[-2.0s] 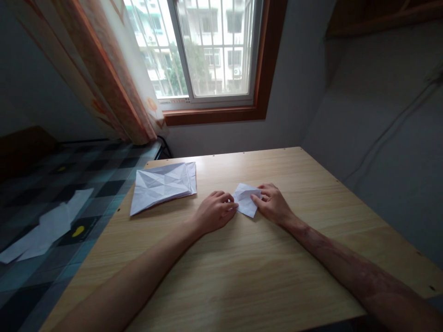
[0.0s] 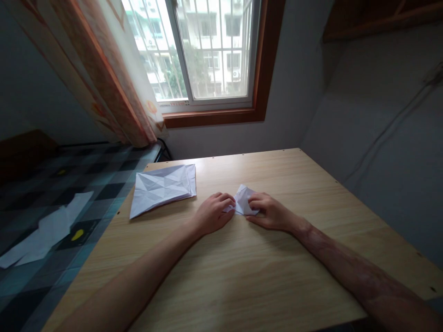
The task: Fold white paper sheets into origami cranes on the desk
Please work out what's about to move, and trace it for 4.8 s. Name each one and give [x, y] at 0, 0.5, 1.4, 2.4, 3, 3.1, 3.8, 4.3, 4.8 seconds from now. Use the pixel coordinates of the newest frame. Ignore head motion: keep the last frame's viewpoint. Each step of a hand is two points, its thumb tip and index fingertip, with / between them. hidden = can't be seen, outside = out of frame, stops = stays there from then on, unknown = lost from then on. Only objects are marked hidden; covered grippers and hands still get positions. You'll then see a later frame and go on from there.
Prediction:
partly folded white origami crane: [243, 201] [239, 200] [237, 202] [238, 215] [236, 221] [236, 221] [237, 223] [235, 226] [239, 220]
left hand: [234, 211]/[236, 209] [234, 211]/[234, 197] [233, 205]/[229, 212] [234, 202]/[233, 203] [237, 209]/[235, 208] [238, 210]/[235, 210] [238, 205]/[234, 216] [236, 199]/[235, 202] [239, 211]/[234, 215]
right hand: [247, 219]/[248, 216] [247, 219]/[237, 212] [247, 209]/[242, 202] [245, 207]/[241, 203] [242, 216]/[239, 205] [242, 216]/[240, 207] [240, 214]/[248, 217] [240, 217]/[247, 220] [243, 212]/[248, 214]

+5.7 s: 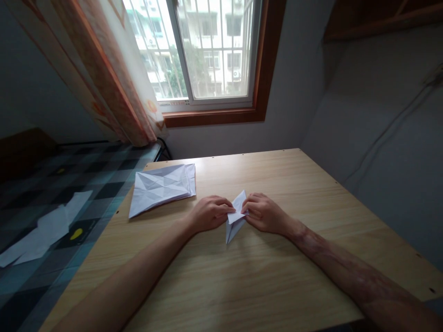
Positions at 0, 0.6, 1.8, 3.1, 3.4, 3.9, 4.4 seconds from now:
partly folded white origami crane: [236, 216] [237, 217] [239, 217] [240, 201] [237, 198] stops
left hand: [227, 215]/[237, 215] [237, 224]/[237, 209] [237, 219]/[239, 203] [232, 202]/[230, 201] [229, 195]/[228, 198] [226, 191]/[223, 196] [227, 195]/[221, 188]
right hand: [245, 217]/[242, 217] [241, 216]/[238, 203] [247, 206]/[244, 208] [247, 199]/[248, 192] [248, 199]/[246, 189] [245, 205]/[246, 198] [246, 202]/[247, 203]

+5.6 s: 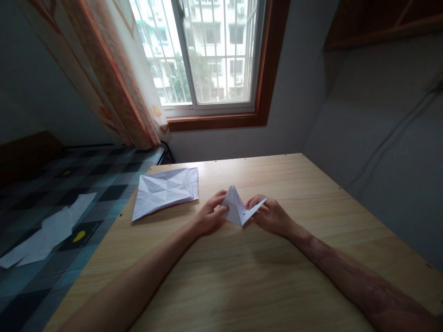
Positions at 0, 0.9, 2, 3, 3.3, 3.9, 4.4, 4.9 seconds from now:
partly folded white origami crane: [237, 207] [243, 203] [239, 200] [240, 202] [241, 200] [240, 199] [241, 203] [244, 207]
left hand: [229, 207]/[236, 208] [228, 203]/[229, 206] [225, 196]/[228, 200] [232, 200]/[229, 197] [231, 200]/[230, 195] [234, 205]/[235, 204] [229, 202]/[233, 202] [234, 214]/[238, 218]
right hand: [249, 214]/[250, 211] [253, 207]/[254, 206] [250, 205]/[248, 208] [251, 206]/[249, 209] [250, 205]/[249, 208] [249, 207]/[249, 209] [249, 209]/[247, 207] [251, 204]/[249, 202]

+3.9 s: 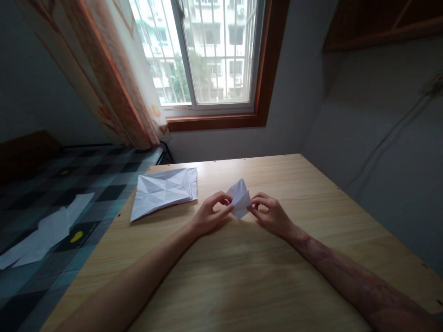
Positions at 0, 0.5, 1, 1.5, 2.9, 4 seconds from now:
partly folded white origami crane: [239, 199] [240, 203] [243, 207] [238, 208] [232, 203] [233, 208]
left hand: [233, 206]/[234, 205] [228, 202]/[232, 203] [233, 215]/[236, 218] [228, 203]/[224, 205] [227, 201]/[220, 208] [228, 208]/[228, 202]
right hand: [248, 207]/[247, 210] [248, 209]/[246, 207] [249, 205]/[248, 202] [246, 214]/[239, 211] [242, 230]/[233, 215] [246, 213]/[242, 196]

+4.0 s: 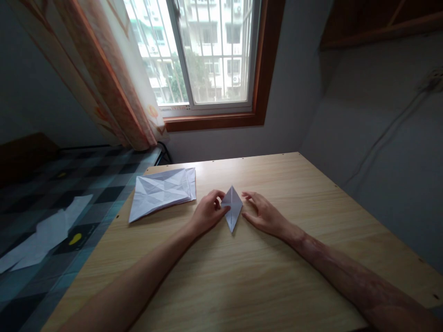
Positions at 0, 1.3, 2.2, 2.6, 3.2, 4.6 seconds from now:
partly folded white origami crane: [232, 207] [236, 208] [238, 208] [240, 209] stops
left hand: [227, 208]/[226, 202] [228, 220]/[239, 207] [233, 215]/[232, 208] [234, 216]/[230, 212] [231, 213]/[233, 206] [236, 214]/[235, 206]
right hand: [244, 213]/[240, 195] [245, 214]/[243, 209] [244, 218]/[243, 210] [247, 211]/[245, 204] [247, 213]/[242, 198] [246, 213]/[245, 207]

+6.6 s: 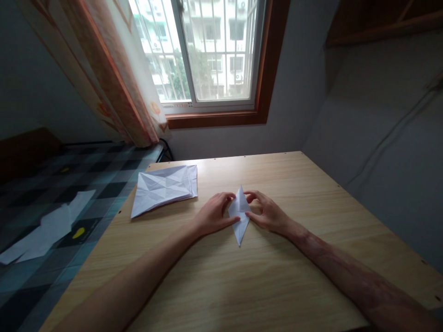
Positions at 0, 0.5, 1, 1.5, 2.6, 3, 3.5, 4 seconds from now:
partly folded white origami crane: [239, 214] [240, 214] [239, 214] [238, 209] [234, 208] [233, 207] [235, 199] [239, 202]
left hand: [239, 220]/[237, 199] [238, 219]/[236, 196] [237, 213]/[238, 201] [231, 206]/[228, 205] [232, 199]/[234, 203] [234, 200]/[234, 208] [232, 193]/[233, 200] [227, 196]/[222, 188]
right hand: [248, 212]/[243, 195] [247, 209]/[246, 193] [246, 207]/[250, 185] [248, 205]/[247, 193] [246, 216]/[233, 202] [244, 218]/[236, 204] [243, 215]/[241, 211] [251, 202]/[247, 197]

